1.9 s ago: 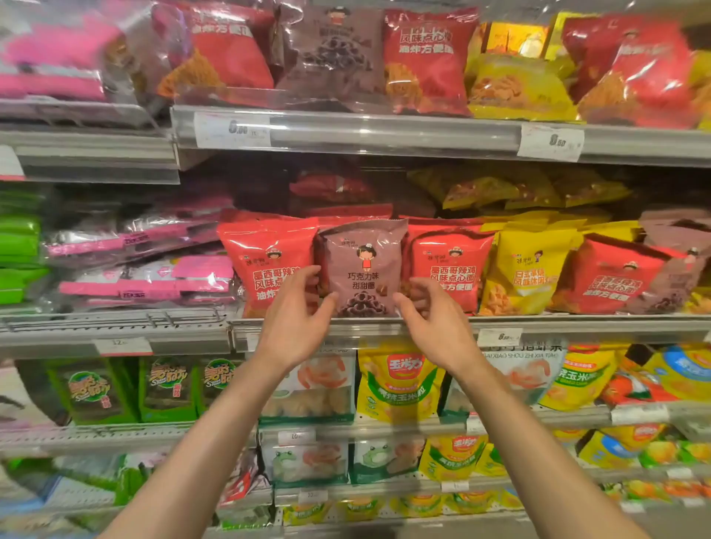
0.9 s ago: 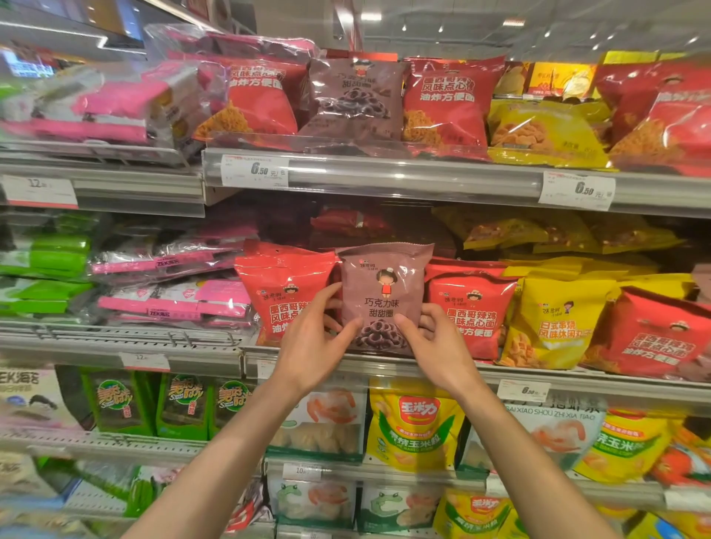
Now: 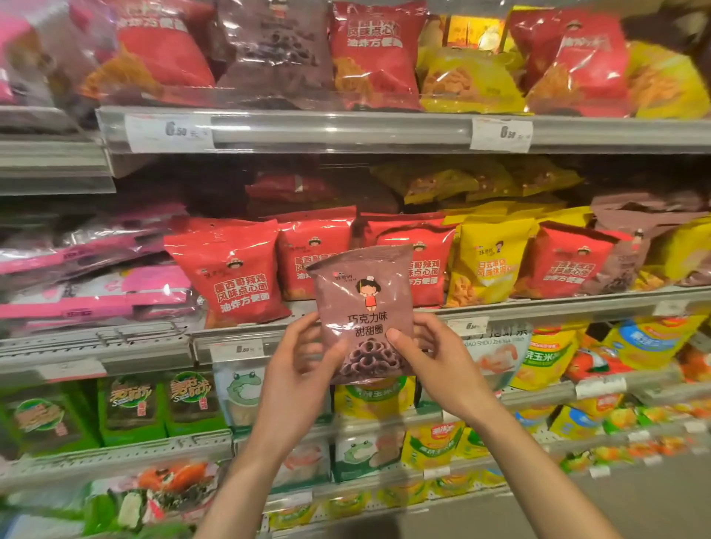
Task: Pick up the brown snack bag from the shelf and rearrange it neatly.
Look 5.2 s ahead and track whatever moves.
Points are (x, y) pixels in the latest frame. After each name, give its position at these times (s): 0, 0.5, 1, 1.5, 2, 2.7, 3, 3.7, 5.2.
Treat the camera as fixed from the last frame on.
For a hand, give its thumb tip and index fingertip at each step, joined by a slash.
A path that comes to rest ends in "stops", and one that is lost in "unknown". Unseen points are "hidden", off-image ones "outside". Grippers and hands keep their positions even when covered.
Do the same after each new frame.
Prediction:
brown chocolate snack bag: (366, 315) (581, 312) outside outside outside outside outside (689, 249) (691, 248)
yellow snack bag: (687, 251) (687, 251) (687, 251) (687, 251) (687, 251) (705, 240) (704, 242) (684, 251) (644, 330)
left hand: (345, 344)/(323, 310) (570, 339)/(537, 309) (703, 316)/(685, 286) outside/(709, 270) outside (707, 247)/(685, 242) (701, 249)/(681, 250) (675, 261)/(658, 264) (628, 348)/(604, 358)
right hand: (391, 333)/(392, 322) (603, 332)/(599, 324) outside outside outside outside outside (706, 261)/outside outside/(710, 347)

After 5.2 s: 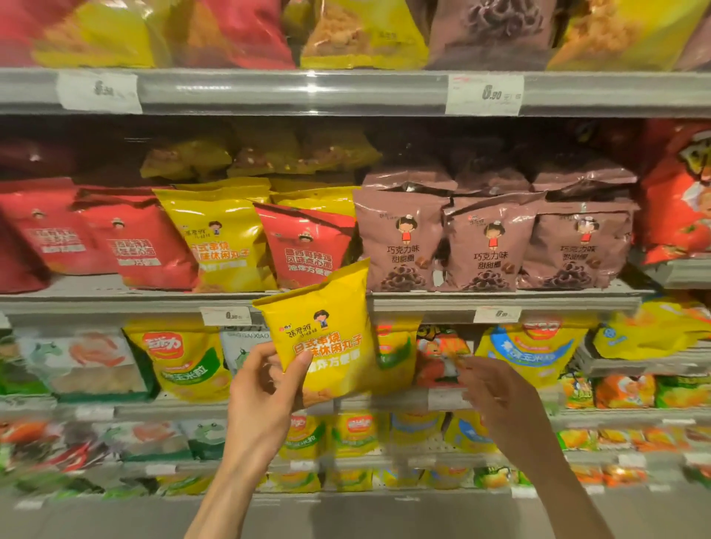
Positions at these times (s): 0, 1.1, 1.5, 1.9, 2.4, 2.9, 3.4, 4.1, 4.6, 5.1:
yellow snack bag: (322, 336) (206, 267) (184, 266) (262, 242) (311, 242) stops
red noodle snack bag: (304, 246) (313, 248) (306, 230) (371, 252) (398, 260) (383, 273) (339, 313) (164, 318) (26, 261) (35, 242)
left hand: (305, 354)/(289, 363) (192, 282)/(188, 282) (171, 283)/(169, 282) (247, 251)/(241, 255) (294, 244)/(280, 257) (293, 263)/(285, 242) (223, 317)/(218, 296) (33, 329)/(43, 312) outside outside
right hand: (468, 374)/(462, 364) (315, 252)/(329, 244) (325, 224)/(329, 222) (393, 244)/(390, 243) (423, 256)/(417, 261) (405, 274)/(400, 271) (362, 312)/(357, 315) (189, 320)/(192, 321) (58, 259)/(60, 260) (55, 236)/(66, 246)

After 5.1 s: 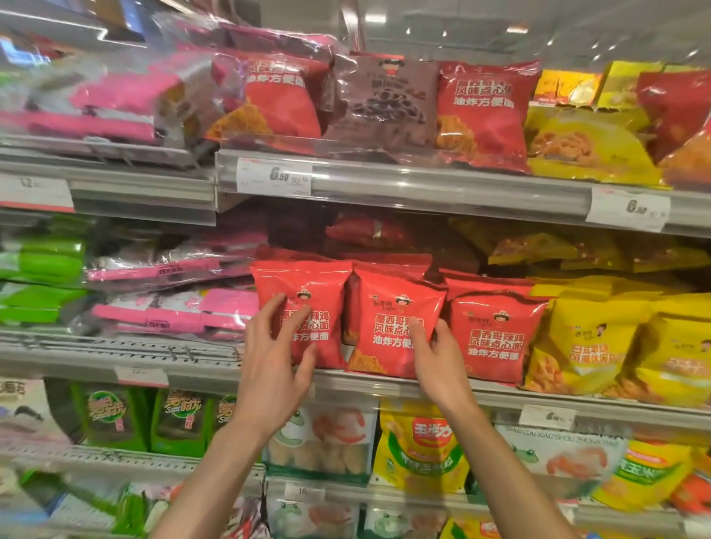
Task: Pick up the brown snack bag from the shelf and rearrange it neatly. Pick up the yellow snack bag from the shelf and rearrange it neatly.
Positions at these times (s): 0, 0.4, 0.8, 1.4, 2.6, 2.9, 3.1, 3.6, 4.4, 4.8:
brown chocolate snack bag: (383, 104) (383, 104) (383, 104) (383, 104) (385, 104) (387, 73) (414, 53) (561, 228) outside outside
left hand: (314, 349)/(307, 310) (321, 353)/(313, 313) (309, 357)/(303, 325) (373, 350)/(366, 311) (357, 92)/(340, 115) (354, 46)/(343, 53) (372, 53)/(353, 41) (517, 271)/(493, 237) outside outside
right hand: (413, 317)/(408, 325) (414, 316)/(411, 349) (422, 359)/(434, 340) (547, 361)/(540, 339) (415, 100)/(418, 122) (424, 43)/(435, 55) (441, 18)/(444, 40) (599, 252)/(596, 232) outside outside

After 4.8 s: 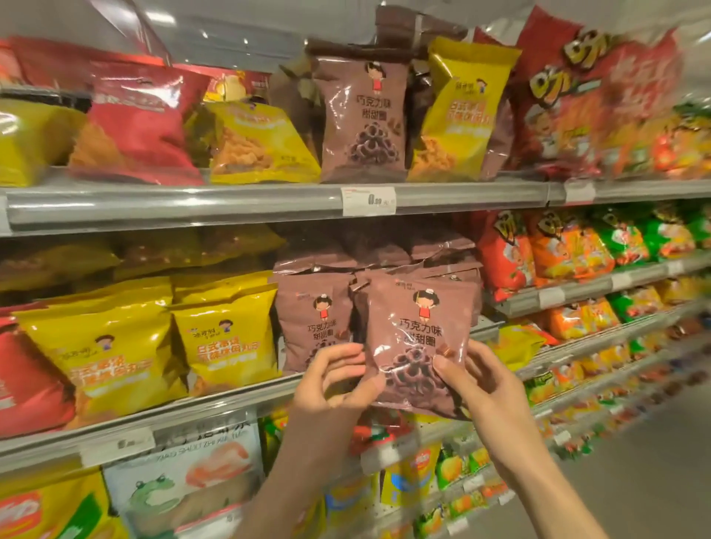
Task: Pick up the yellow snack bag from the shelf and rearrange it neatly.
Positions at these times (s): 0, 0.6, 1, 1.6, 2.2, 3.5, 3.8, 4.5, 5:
brown chocolate snack bag: (418, 342) (457, 290) (504, 280) (538, 237) (534, 226) (450, 118) (459, 117) stops
yellow snack bag: (461, 111) (461, 111) (461, 111) (461, 111) (472, 95) (414, 116) (417, 129) (423, 283) (307, 314)
left hand: (381, 387)/(362, 355) (431, 331)/(412, 306) (477, 316)/(461, 295) (480, 138)/(447, 95) (475, 100)/(452, 103) (405, 105)/(391, 128) (407, 121)/(394, 137) (410, 295)/(405, 313) (296, 333)/(271, 348)
right hand: (437, 364)/(438, 345) (475, 310)/(471, 294) (534, 298)/(519, 280) (558, 253)/(554, 230) (549, 242)/(547, 222) (470, 130)/(465, 117) (482, 133)/(478, 122) (486, 300)/(487, 290) (433, 324)/(429, 318)

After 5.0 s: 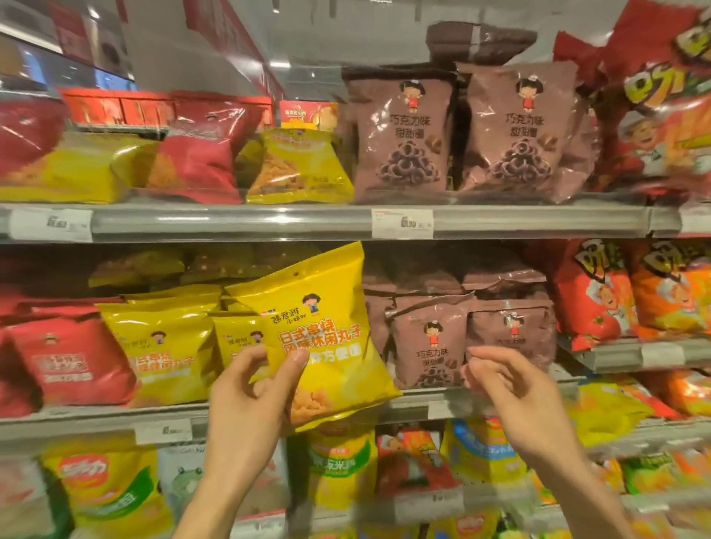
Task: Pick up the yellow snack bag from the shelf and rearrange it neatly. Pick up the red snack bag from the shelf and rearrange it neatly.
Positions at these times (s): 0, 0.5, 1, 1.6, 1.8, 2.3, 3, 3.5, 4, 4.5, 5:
yellow snack bag: (317, 337) (169, 293) (54, 167) (45, 162) (36, 139) (154, 115) (200, 155) (189, 155) stops
red noodle snack bag: (202, 150) (202, 150) (202, 150) (199, 136) (214, 113) (293, 140) (284, 154) (263, 240) (216, 337) (68, 342) outside
left hand: (301, 355)/(281, 366) (138, 300)/(145, 304) (24, 158)/(35, 172) (4, 146)/(20, 162) outside/(12, 142) (136, 99)/(135, 122) (173, 143)/(156, 119) (68, 244)/(67, 225) (53, 385)/(50, 365) outside outside
right hand: (470, 367)/(465, 359) (325, 320)/(322, 312) (218, 152)/(239, 172) (190, 129)/(214, 148) (220, 98)/(243, 112) (313, 133)/(329, 140) (303, 152)/(315, 159) (291, 263)/(283, 263) (238, 367)/(245, 352) (76, 378)/(101, 370) outside

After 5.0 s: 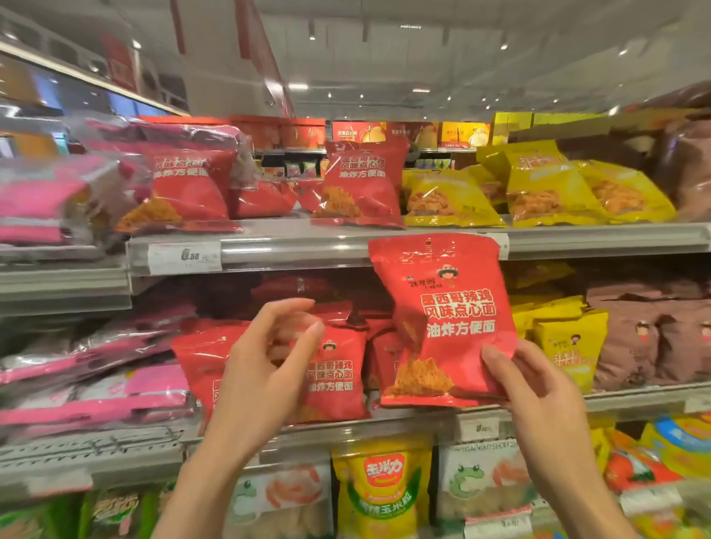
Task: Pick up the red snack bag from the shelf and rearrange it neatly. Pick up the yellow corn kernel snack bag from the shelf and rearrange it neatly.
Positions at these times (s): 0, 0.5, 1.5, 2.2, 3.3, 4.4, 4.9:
red noodle snack bag: (447, 319) (325, 149) (265, 193) (263, 203) hidden hidden hidden
left hand: (322, 328)/(320, 308) (230, 232)/(208, 202) (228, 232)/(211, 193) (230, 333)/(224, 306) (487, 505)/(481, 491) (352, 469)/(342, 450) (367, 461)/(351, 460)
right hand: (490, 354)/(479, 339) (363, 161)/(358, 177) (281, 190)/(290, 176) (367, 289)/(360, 284) (596, 497)/(594, 506) (421, 462)/(425, 437) (412, 476)/(416, 444)

